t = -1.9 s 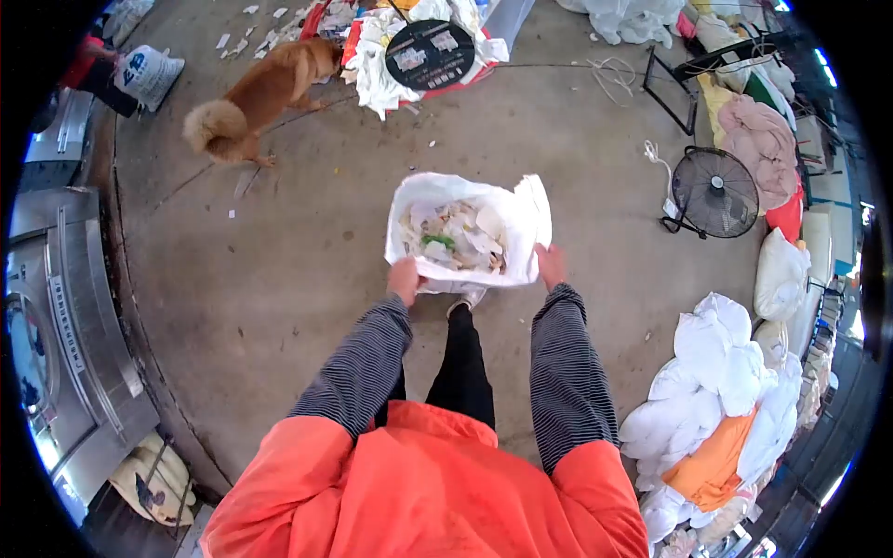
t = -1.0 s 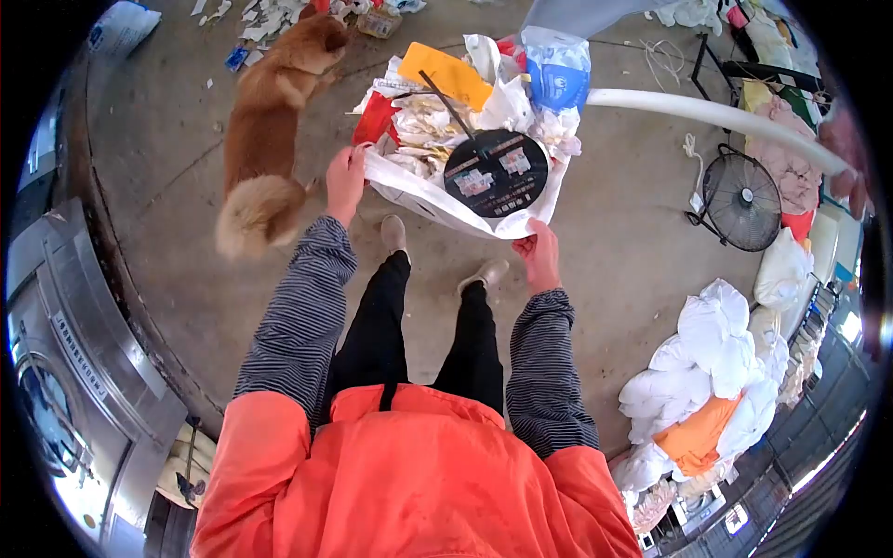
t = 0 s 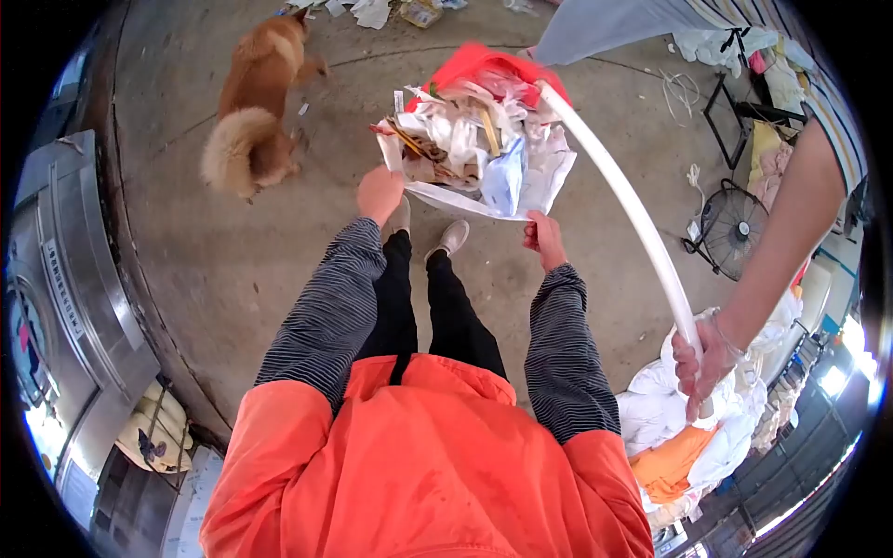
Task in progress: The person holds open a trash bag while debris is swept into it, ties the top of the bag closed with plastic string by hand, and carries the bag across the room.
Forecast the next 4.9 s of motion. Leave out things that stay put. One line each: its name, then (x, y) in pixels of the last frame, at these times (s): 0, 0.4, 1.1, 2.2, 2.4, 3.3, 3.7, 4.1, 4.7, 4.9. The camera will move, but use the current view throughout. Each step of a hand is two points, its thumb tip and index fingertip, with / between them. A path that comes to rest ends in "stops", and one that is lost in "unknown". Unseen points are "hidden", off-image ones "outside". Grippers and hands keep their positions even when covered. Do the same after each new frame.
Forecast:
white woven trash sack: (472, 165) (469, 184) (452, 173) (463, 160) (471, 161) (470, 168) (471, 173) (475, 143) (463, 154) (467, 148)
left hand: (396, 174)/(394, 186) (392, 190)/(393, 200) (376, 207)/(374, 218) (300, 198)/(300, 195) (242, 261)/(247, 263) (289, 286)/(290, 283) (311, 263)/(312, 258) (315, 235)/(314, 235) (320, 269)/(321, 265) (295, 245)/(299, 244)
right hand: (532, 213)/(530, 225) (527, 219)/(522, 232) (487, 243)/(489, 267) (511, 232)/(509, 240) (514, 234)/(509, 241) (482, 232)/(481, 240) (442, 250)/(440, 251) (447, 200)/(444, 206) (469, 219)/(467, 225) (484, 210)/(483, 218)

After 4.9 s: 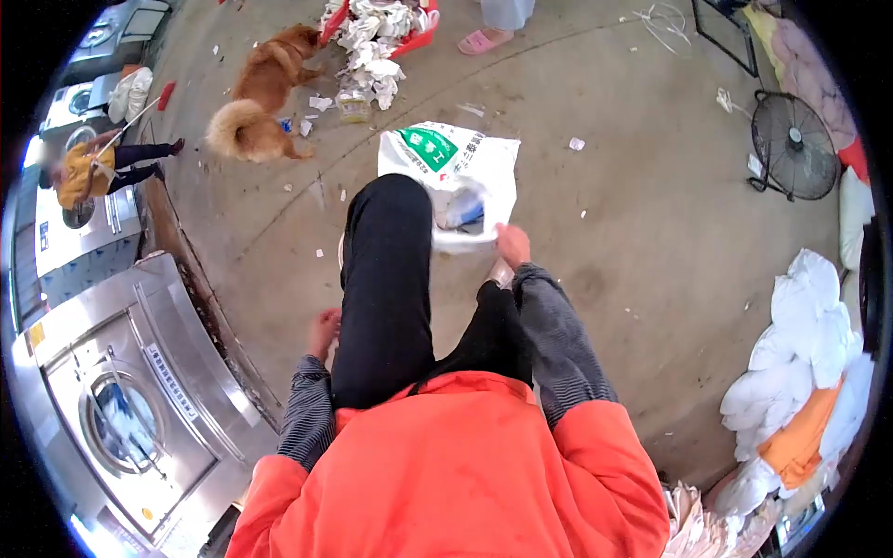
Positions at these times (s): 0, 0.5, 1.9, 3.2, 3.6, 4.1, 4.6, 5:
white woven trash sack: (455, 181) (432, 169) (371, 104) (348, 130) (364, 163) (346, 132) (394, 175) (482, 262)
left hand: (336, 311)/(341, 310) (410, 197)/(413, 212) (311, 93)/(317, 104) (319, 143)/(325, 162) (320, 206)/(326, 221) (312, 156)/(315, 170) (333, 204)/(342, 218) (414, 292)/(411, 300)
right hand: (493, 232)/(501, 239) (483, 168)/(509, 169) (460, 83)/(456, 97) (437, 119)/(436, 137) (425, 213)/(430, 234) (415, 165)/(418, 178) (494, 261)/(486, 266) (527, 329)/(522, 340)

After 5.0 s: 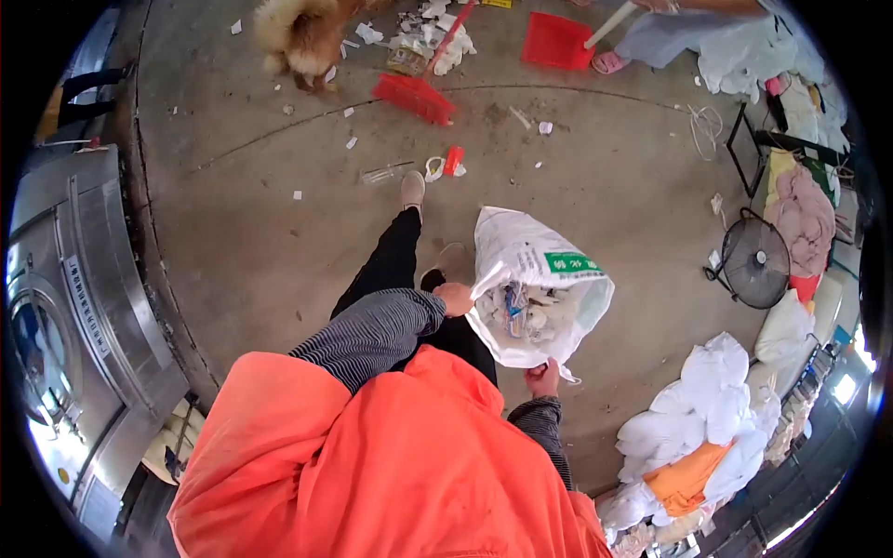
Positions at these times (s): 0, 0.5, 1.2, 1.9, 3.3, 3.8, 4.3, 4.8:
white woven trash sack: (537, 293) (546, 294) (532, 288) (533, 290) (566, 239) (562, 176) (532, 98) (535, 116)
left hand: (471, 303)/(458, 307) (479, 298)/(473, 304) (247, 222)/(250, 227) (219, 152)/(219, 158) (531, 214)/(507, 214) (492, 152)/(468, 177) (455, 65)/(444, 79) (469, 55)/(466, 73)
right hand: (550, 356)/(547, 366) (559, 351)/(553, 360) (535, 339)/(525, 341) (524, 338)/(515, 342) (587, 306)/(566, 311) (619, 264)/(606, 262) (595, 155)/(582, 163) (610, 156)/(601, 161)

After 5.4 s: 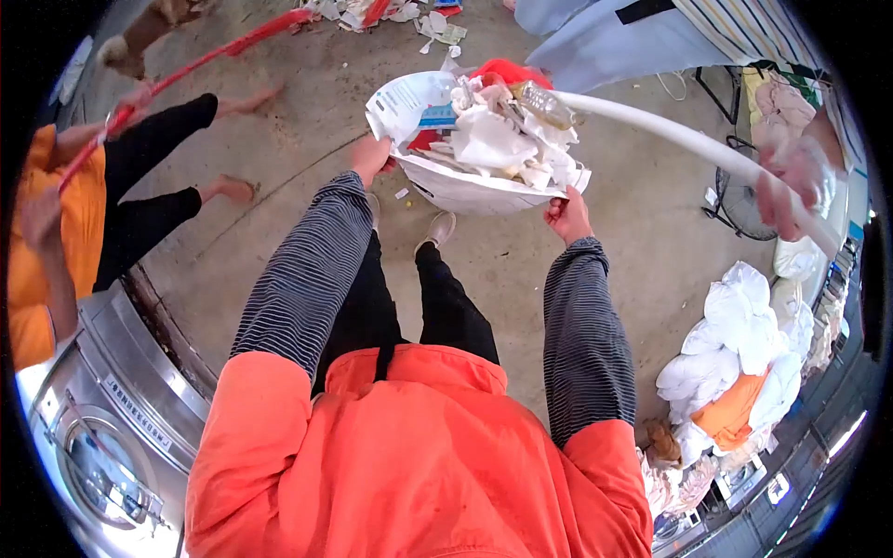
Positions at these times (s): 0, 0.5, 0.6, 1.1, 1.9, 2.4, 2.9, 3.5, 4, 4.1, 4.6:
white woven trash sack: (477, 170) (480, 177) (481, 177) (481, 182) (473, 208) (468, 179) (472, 180) (463, 190) (456, 182) (450, 179) (428, 197)
left hand: (388, 138)/(394, 155) (387, 152)/(383, 165) (388, 153)/(385, 168) (396, 172)/(394, 188) (401, 185)/(390, 190) (399, 190)/(390, 198) (395, 194)/(388, 213) (374, 212)/(373, 233) (374, 209)/(372, 235) (367, 204)/(367, 230) (368, 223)/(354, 254)
right hand: (566, 185)/(560, 194) (562, 187)/(555, 198) (565, 188)/(556, 199) (558, 206)/(547, 218) (556, 214)/(547, 229) (552, 221)/(545, 236) (539, 221)/(531, 237) (532, 235)/(525, 255) (538, 230)/(525, 249) (533, 223)/(522, 242) (496, 243)/(496, 269)

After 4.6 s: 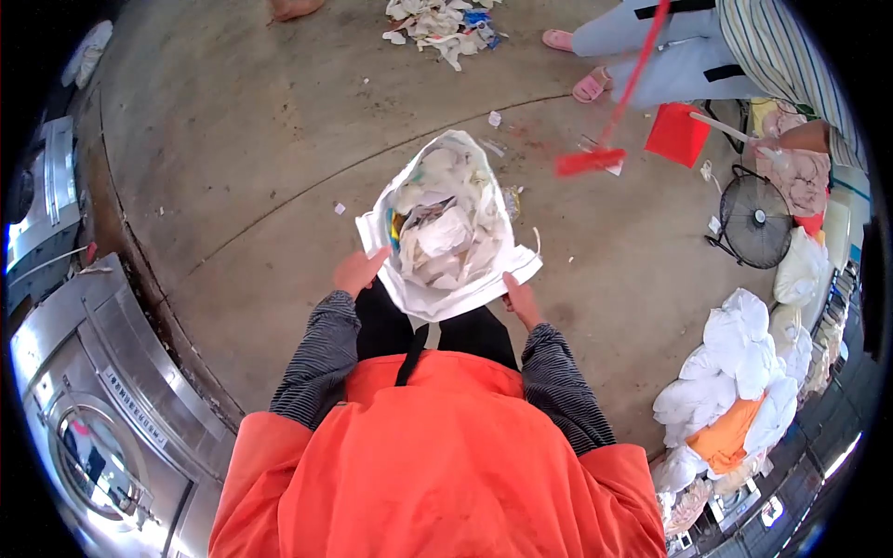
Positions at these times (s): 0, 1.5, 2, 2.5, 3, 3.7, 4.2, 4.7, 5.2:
white woven trash sack: (444, 227) (322, 96) (326, 105) (308, 84) (314, 86) stops
left hand: (386, 250)/(370, 278) (254, 106)/(254, 131) (292, 121)/(289, 138) (258, 110)/(251, 128) (250, 109)/(243, 127) (258, 107)/(254, 124) (254, 110)/(248, 125) (256, 100)/(246, 121) (257, 103)/(247, 124)
right hand: (506, 274)/(505, 298) (367, 147)/(369, 166) (353, 155)/(362, 183) (335, 120)/(332, 146) (347, 130)/(336, 157) (345, 128)/(337, 153) (347, 123)/(340, 144) (347, 124)/(339, 148) (352, 129)/(342, 154)

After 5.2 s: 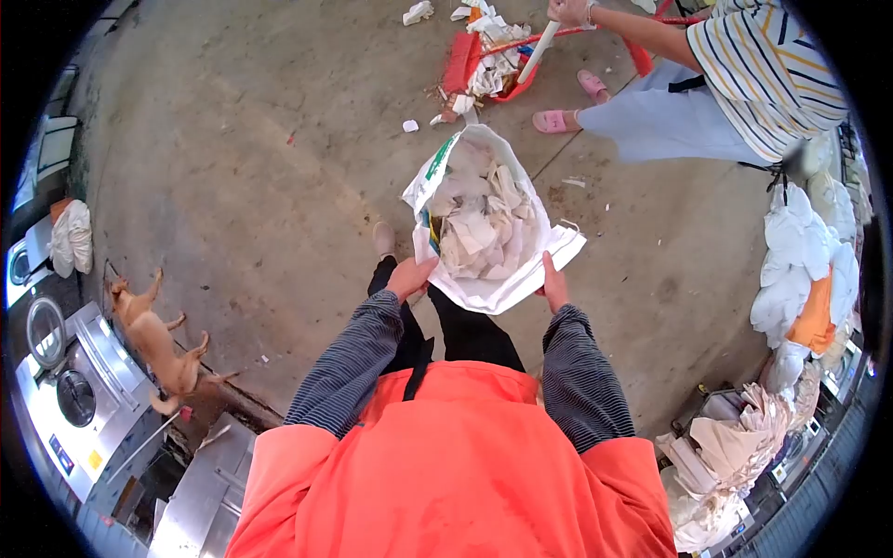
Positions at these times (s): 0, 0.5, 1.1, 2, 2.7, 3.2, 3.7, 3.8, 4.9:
white woven trash sack: (484, 219) (486, 219) (484, 220) (485, 219) (486, 220) (496, 200) (496, 192) (499, 191) (481, 190)
left hand: (436, 258)/(428, 279) (436, 260)/(429, 277) (433, 260)/(427, 275) (429, 257)/(424, 279) (426, 249)/(427, 273) (421, 197)/(417, 214) (420, 161)/(422, 192) (425, 166)/(425, 196) (432, 208)/(427, 218)
right hand: (547, 253)/(534, 272) (548, 254)/(535, 271) (546, 254)/(537, 267) (548, 252)/(535, 271) (554, 250)/(540, 273) (576, 222)/(561, 220) (567, 233)/(557, 242) (568, 235)/(558, 243) (557, 231)/(546, 245)

